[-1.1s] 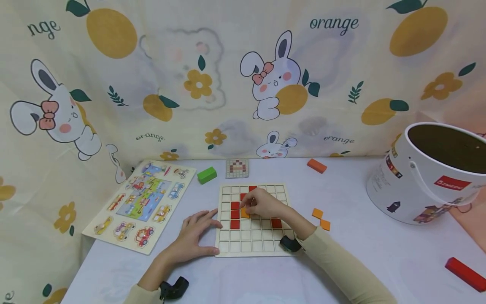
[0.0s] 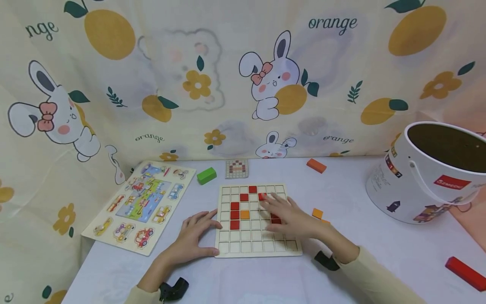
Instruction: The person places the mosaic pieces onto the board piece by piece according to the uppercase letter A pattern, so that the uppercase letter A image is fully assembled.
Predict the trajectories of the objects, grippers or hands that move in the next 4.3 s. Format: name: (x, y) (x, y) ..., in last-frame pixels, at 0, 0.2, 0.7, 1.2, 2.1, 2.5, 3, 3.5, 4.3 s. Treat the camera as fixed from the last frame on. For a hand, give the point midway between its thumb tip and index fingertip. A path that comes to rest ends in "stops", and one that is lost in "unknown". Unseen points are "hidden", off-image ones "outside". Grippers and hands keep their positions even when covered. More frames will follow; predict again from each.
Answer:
orange square mosaic tile: hidden hidden (324, 225) (321, 226) (259, 212) (254, 214) stops
right hand: (269, 215) (302, 210) (327, 223) (324, 228) (264, 210) (258, 212) (267, 211) (320, 208) (317, 213)

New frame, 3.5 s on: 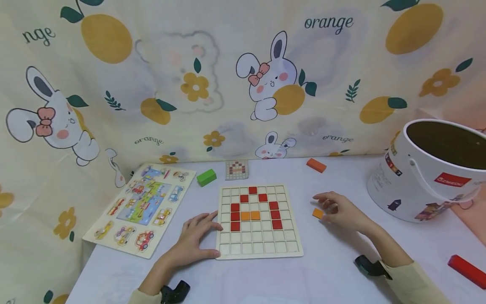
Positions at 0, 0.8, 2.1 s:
orange square mosaic tile: (318, 214) (318, 214) (265, 214)
right hand: (320, 208) (318, 213) (268, 211)

